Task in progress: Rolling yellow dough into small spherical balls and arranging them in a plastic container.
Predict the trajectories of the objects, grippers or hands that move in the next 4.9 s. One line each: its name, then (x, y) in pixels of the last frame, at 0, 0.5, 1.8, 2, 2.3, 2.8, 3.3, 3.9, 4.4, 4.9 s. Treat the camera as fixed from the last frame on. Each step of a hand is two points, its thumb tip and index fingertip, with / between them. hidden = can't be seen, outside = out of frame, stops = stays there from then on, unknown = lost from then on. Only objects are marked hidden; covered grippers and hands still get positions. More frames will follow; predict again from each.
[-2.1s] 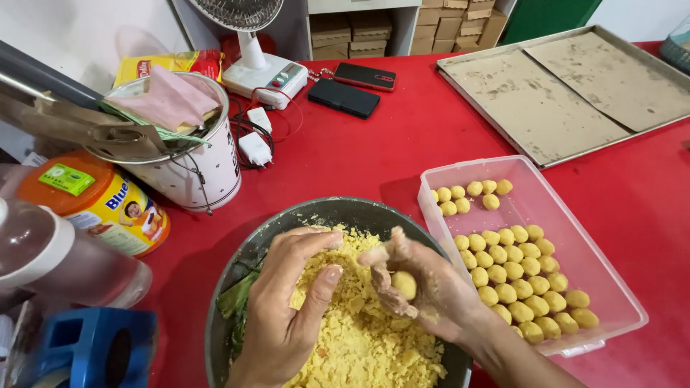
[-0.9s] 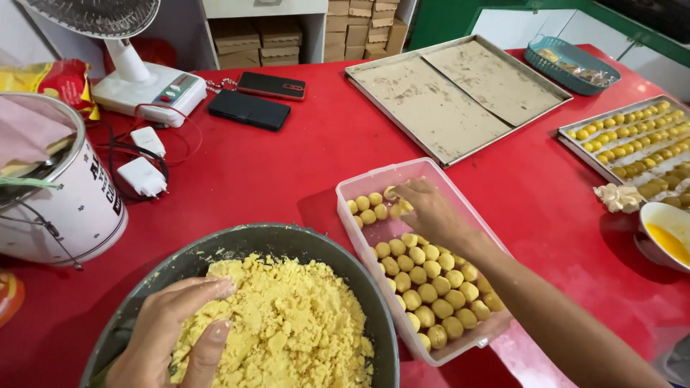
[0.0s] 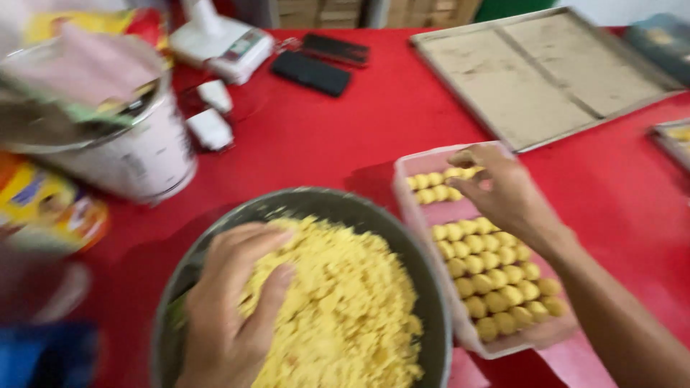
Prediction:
yellow dough lump: hidden hidden hidden hidden (323, 300) (336, 296) (334, 304) (347, 298) (356, 291) (358, 288)
left hand: (282, 267)/(287, 236) (277, 269)/(286, 234) (236, 257)/(258, 233) (236, 259)/(258, 231) (237, 260)/(259, 232) (235, 262)/(263, 240) (239, 261)/(266, 243) (239, 262)/(268, 244) stops
right hand: (454, 181)/(450, 164) (349, 330)/(323, 271) (286, 364)/(260, 353) (287, 342)/(274, 343) (333, 294)/(315, 292) (344, 304)/(320, 280) (354, 286)/(338, 285) (340, 309)/(332, 291) (350, 294)/(337, 282) (352, 286)/(333, 275)

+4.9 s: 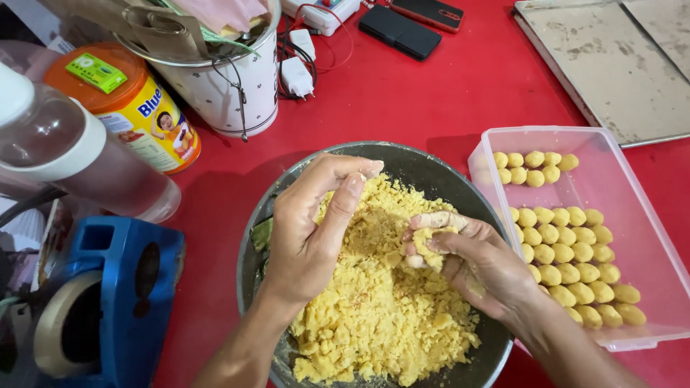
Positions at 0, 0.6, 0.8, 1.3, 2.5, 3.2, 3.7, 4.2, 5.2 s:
yellow dough lump: (430, 245) (431, 239) (427, 240) (432, 239) (425, 254) (436, 242) (432, 252) (430, 248) (445, 241)
right hand: (425, 241)/(405, 228) (426, 226)/(411, 229) (435, 227)/(414, 230) (447, 229)/(426, 236) (414, 266)/(408, 251) (427, 242)/(417, 237) (438, 239)/(444, 238) (425, 257)/(404, 238) (455, 225)/(425, 231)

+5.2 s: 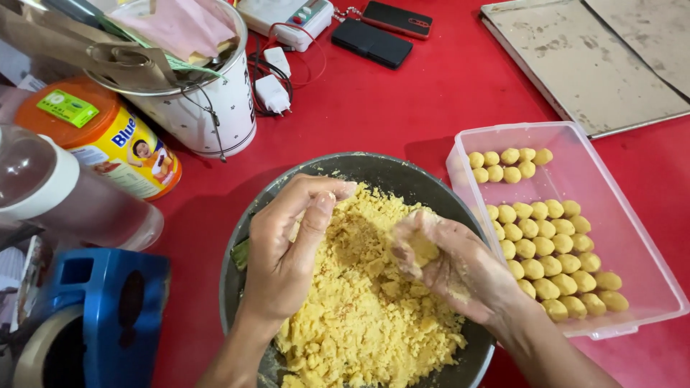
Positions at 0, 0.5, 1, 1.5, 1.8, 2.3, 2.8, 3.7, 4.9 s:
yellow dough lump: (422, 246) (434, 237) (421, 252) (442, 262) (437, 237) (410, 248) (409, 253) (392, 249) (390, 237)
left hand: (326, 197)/(351, 193) (326, 197)/(350, 195) (329, 197)/(353, 197) (331, 202)/(357, 200) (333, 205)/(357, 202) (336, 206)/(360, 200) (356, 217)/(370, 207) (395, 261)/(398, 232) (396, 253)/(393, 226)
right hand: (429, 229)/(402, 237) (446, 200)/(406, 222) (434, 215)/(395, 240) (431, 221)/(431, 260) (443, 192)/(416, 230) (424, 212)/(394, 234) (410, 238)/(380, 222) (430, 218)/(376, 206) (424, 218)/(403, 214)

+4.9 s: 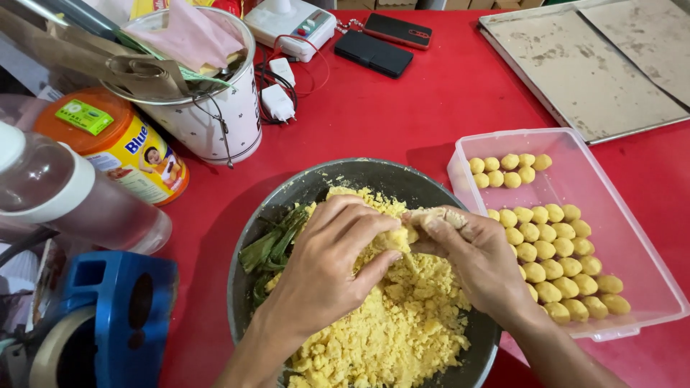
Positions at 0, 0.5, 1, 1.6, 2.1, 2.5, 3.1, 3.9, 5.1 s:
yellow dough lump: (395, 239) (411, 251) (429, 266) (443, 249) (432, 265) (403, 260) (440, 264) (446, 277) (447, 265)
left hand: (401, 255)/(398, 227) (418, 265)/(415, 218) (401, 260)/(399, 213) (391, 251)/(393, 215) (385, 248)/(392, 214) (382, 247)/(391, 216) (386, 246)/(394, 228) stops
right hand: (428, 221)/(407, 217) (420, 220)/(394, 228) (441, 203)/(424, 261) (439, 201)/(420, 240) (415, 240)/(409, 265) (417, 235)/(399, 247) (432, 210)/(431, 264) (442, 214)/(412, 263) (441, 212)/(447, 273)

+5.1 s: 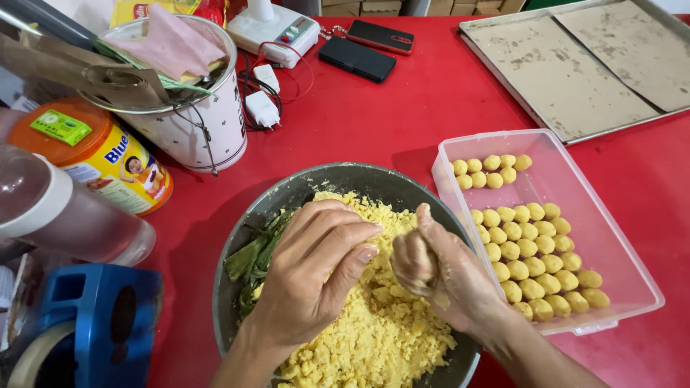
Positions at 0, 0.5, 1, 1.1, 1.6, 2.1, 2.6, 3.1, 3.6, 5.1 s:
yellow dough lump: (430, 265) (413, 258) (382, 257) (376, 240) (377, 246) (377, 252) (378, 241) (391, 252) (414, 267) (407, 268)
left hand: (370, 248)/(377, 233) (378, 255)/(379, 235) (386, 268)/(390, 244) (387, 262)/(383, 221) (379, 262)/(388, 228) (380, 270)/(390, 237) (384, 260)/(384, 225) (396, 270)/(396, 233) (384, 260)/(388, 220) (367, 246)/(376, 221)
right hand: (423, 213)/(430, 273) (439, 201)/(402, 258) (433, 205)/(435, 149) (421, 211)/(375, 218) (391, 250)/(386, 231) (388, 248)/(390, 244) (396, 247)/(385, 238) (413, 207)/(369, 211) (405, 224)/(404, 278) (390, 246)/(382, 250)

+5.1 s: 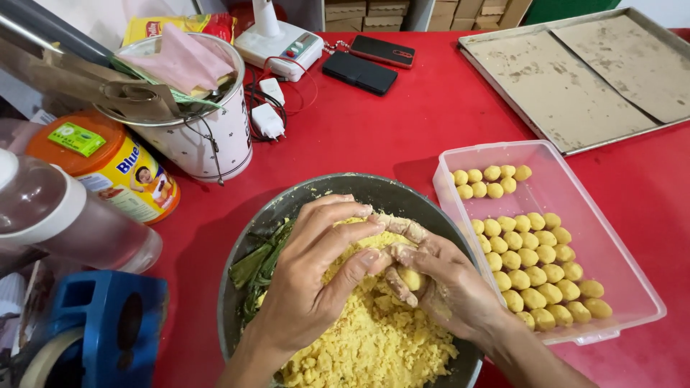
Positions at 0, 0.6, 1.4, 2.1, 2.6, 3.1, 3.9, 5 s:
yellow dough lump: (410, 276) (419, 283) (411, 275) (432, 282) (420, 274) (416, 271) (424, 272) (418, 266)
right hand: (393, 254)/(385, 258) (395, 253)/(374, 256) (398, 256)/(400, 271) (407, 235)/(404, 266) (398, 251)/(399, 272) (436, 211)/(376, 219) (414, 226)/(382, 237) (413, 242)/(382, 221)

